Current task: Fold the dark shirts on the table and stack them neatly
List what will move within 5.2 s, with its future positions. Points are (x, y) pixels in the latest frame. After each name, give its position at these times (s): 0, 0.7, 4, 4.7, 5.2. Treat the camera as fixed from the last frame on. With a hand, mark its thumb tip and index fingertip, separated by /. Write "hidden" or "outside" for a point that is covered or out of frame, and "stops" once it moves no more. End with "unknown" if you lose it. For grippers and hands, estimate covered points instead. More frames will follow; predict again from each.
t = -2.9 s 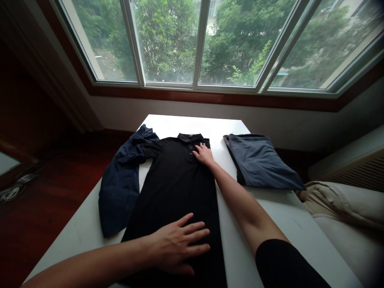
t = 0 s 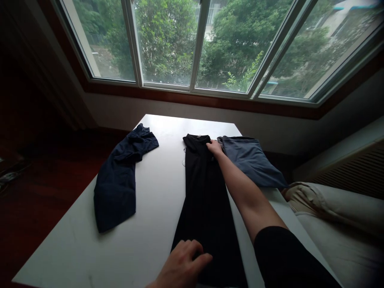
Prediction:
black polo shirt with white sleeve stripes: (206, 200) (206, 199) (202, 198) (202, 191) (202, 192)
left hand: (196, 265)/(211, 259) (193, 251)/(194, 229) (177, 196)/(179, 197) (189, 141)/(187, 140) (199, 136)/(197, 136)

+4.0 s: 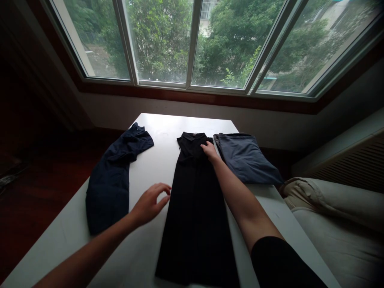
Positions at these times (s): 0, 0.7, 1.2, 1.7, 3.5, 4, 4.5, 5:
black polo shirt with white sleeve stripes: (197, 196) (197, 189) stops
left hand: (169, 196)/(171, 197) (184, 139)/(182, 138) (194, 134)/(192, 133) (187, 137)/(187, 134) (185, 133)/(182, 133) (185, 139)/(186, 136) (191, 147)/(186, 140) (190, 147)/(191, 144)

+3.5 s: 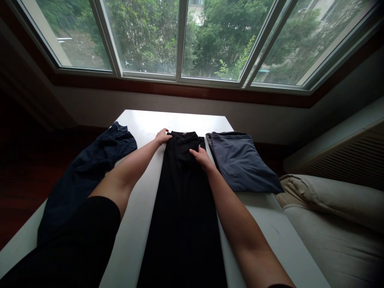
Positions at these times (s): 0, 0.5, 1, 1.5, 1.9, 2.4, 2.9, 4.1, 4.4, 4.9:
left hand: (171, 134)/(169, 134) (172, 142)/(173, 137) (178, 150)/(173, 142) (177, 151)/(179, 147) (182, 152)/(179, 144) (174, 157)/(180, 150) (171, 152)/(172, 144) (192, 177)/(187, 178) (188, 174)/(185, 177) (186, 177)/(188, 173)

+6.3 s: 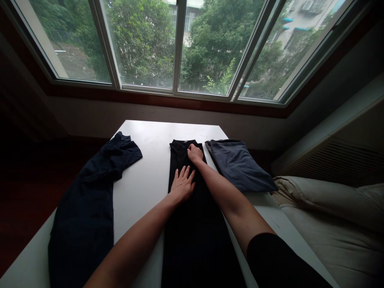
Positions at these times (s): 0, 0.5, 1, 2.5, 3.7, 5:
black polo shirt with white sleeve stripes: (193, 206) (193, 211) (196, 218) (198, 216) (198, 218) (201, 218)
left hand: (195, 183)/(195, 171) (194, 182)/(193, 169) (201, 227)/(207, 210) (188, 212)/(197, 212) (194, 219)/(200, 207) outside
right hand: (189, 149)/(189, 150) (196, 159)/(197, 154) (231, 275)/(219, 257) outside outside outside/(225, 287)

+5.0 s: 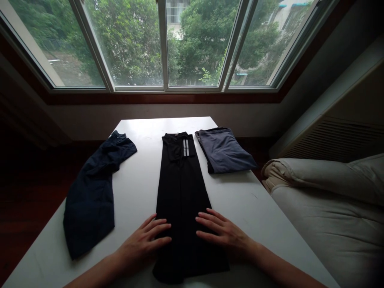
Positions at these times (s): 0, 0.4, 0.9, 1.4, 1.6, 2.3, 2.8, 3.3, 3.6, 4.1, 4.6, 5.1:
black polo shirt with white sleeve stripes: (183, 192) (183, 192) (180, 216) (176, 218) (176, 197) stops
left hand: (155, 245)/(171, 241) (161, 254)/(179, 244) outside (151, 175)/(159, 186) (160, 155)/(165, 162) (164, 161)/(163, 155) (165, 164)/(166, 160) (165, 159)/(166, 159) (165, 160)/(165, 157) (165, 160)/(167, 153) (163, 159)/(166, 158) (163, 163)/(169, 157)
right hand: (213, 247)/(197, 236) (210, 247)/(195, 242) outside (195, 177)/(191, 179) (189, 158)/(187, 162) (189, 159)/(190, 158) (183, 163)/(186, 161) stops

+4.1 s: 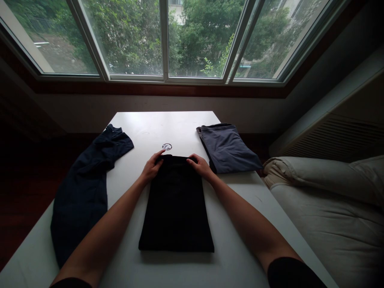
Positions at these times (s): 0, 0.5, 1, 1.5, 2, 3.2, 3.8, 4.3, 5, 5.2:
black polo shirt with white sleeve stripes: (176, 202) (176, 202) (176, 203) (177, 204) (176, 205) (176, 204) (180, 211) (229, 168) (237, 145) (235, 147)
left hand: (164, 160)/(166, 151) (162, 158)/(165, 156) (161, 163)/(168, 156) (161, 162)/(166, 157) (164, 160)/(165, 162) (166, 162)/(164, 159) (167, 165)/(165, 162) (226, 70)/(211, 72) (240, 164)/(240, 163) (238, 178)/(240, 176)
right hand: (187, 160)/(188, 161) (187, 161)/(187, 161) (187, 162)/(187, 160) (186, 162)/(187, 162) (186, 162)/(186, 163) (187, 162)/(187, 162) (199, 174)/(199, 171) (281, 90)/(275, 84) (264, 162)/(260, 160) (264, 168)/(258, 168)

